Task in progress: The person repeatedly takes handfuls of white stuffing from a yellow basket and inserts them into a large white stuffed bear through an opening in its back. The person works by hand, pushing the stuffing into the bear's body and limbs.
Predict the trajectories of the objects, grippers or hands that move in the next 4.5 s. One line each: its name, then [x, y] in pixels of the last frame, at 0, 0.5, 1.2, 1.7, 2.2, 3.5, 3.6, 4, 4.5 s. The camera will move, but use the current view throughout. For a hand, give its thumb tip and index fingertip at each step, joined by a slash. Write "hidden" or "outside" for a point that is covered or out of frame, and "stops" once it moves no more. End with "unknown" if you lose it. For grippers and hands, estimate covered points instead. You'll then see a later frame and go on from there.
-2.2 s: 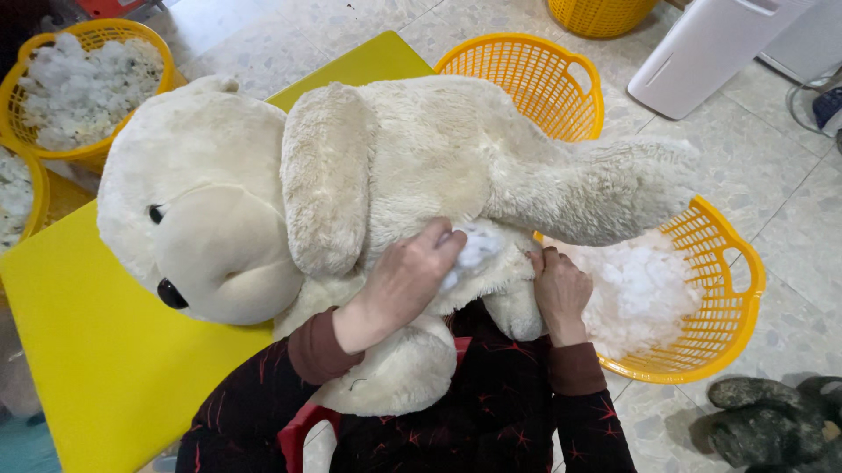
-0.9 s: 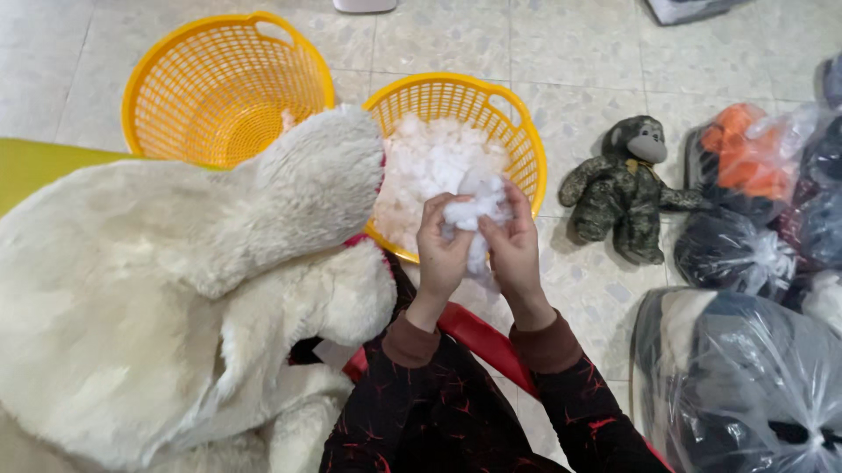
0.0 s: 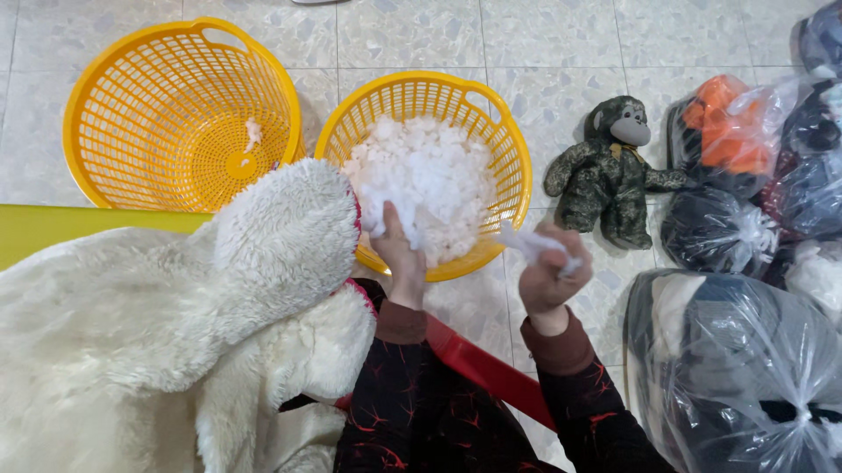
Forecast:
clump of white stuffing: [395, 214] [422, 233] [428, 228] [466, 224] [503, 221] [533, 225] [517, 227] [402, 206] [358, 320]
left hand: [390, 206]/[388, 196] [410, 225]/[423, 222] [414, 229]/[422, 220] [446, 217]/[455, 205] [437, 186]/[402, 159] [438, 204]/[429, 178] [458, 210]/[453, 185] [403, 204]/[384, 187] [345, 289]/[332, 268]
right hand: [554, 254]/[537, 241] [464, 220]/[475, 187] [508, 169]/[518, 155] [480, 223]/[484, 211] [516, 216]/[518, 207] [551, 215]/[539, 206] [538, 220]/[529, 201] [562, 202]/[561, 189] [418, 238]/[438, 195]

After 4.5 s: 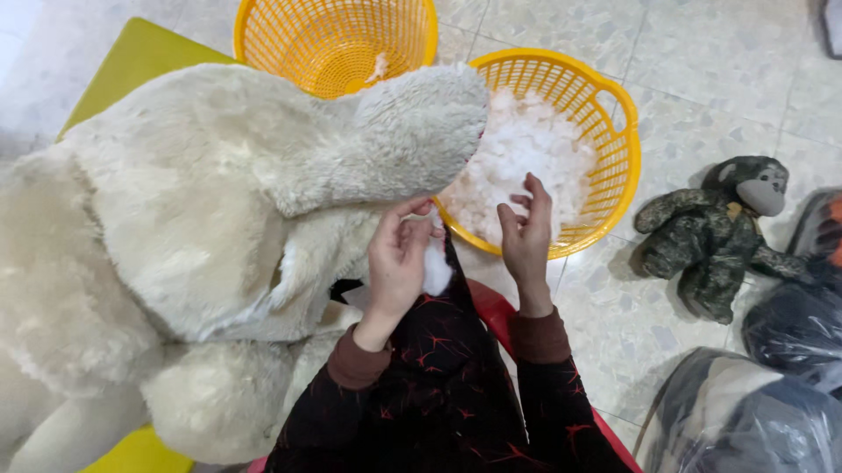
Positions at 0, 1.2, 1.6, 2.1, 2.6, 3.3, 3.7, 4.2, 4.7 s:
large white stuffed bear: [197, 230] [168, 258] [188, 252] [191, 245] [208, 239] [178, 247] [186, 241] [169, 250] [155, 271]
left hand: [430, 228]/[423, 207] [301, 246]/[305, 229] [327, 251]/[328, 247] [339, 239]/[335, 234] [357, 246]/[349, 240] [304, 238]/[308, 232] [341, 248]/[347, 237] [299, 261]/[299, 268] [183, 339]/[181, 325]
right hand: [499, 210]/[531, 175] [358, 278]/[365, 242] [401, 265]/[425, 233] [422, 255]/[422, 237] [404, 258]/[401, 253] [429, 242]/[420, 228] [422, 250]/[413, 231] [421, 245]/[421, 242] [427, 243]/[426, 238]

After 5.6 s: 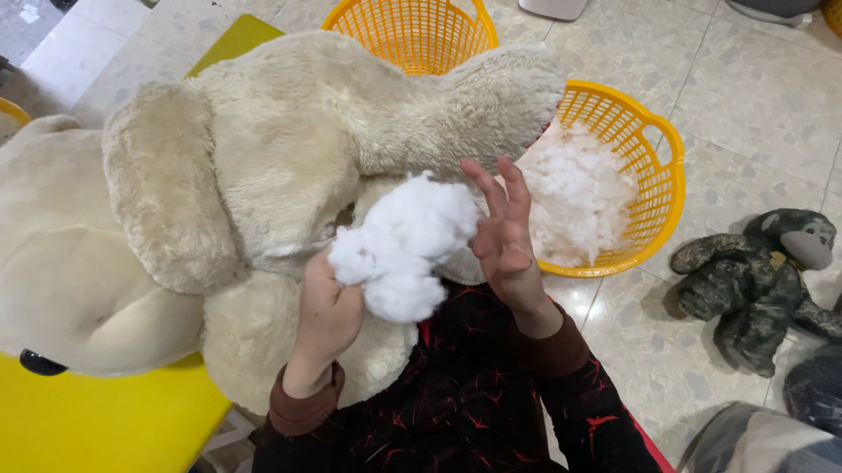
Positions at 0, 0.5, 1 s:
clump of white stuffing: [407, 244] [458, 226] [602, 229]
left hand: [360, 271]/[384, 252] [421, 245]/[436, 221] [605, 221]/[607, 199]
right hand: [519, 270]/[496, 165] [497, 248]/[499, 171] [629, 262]/[647, 231]

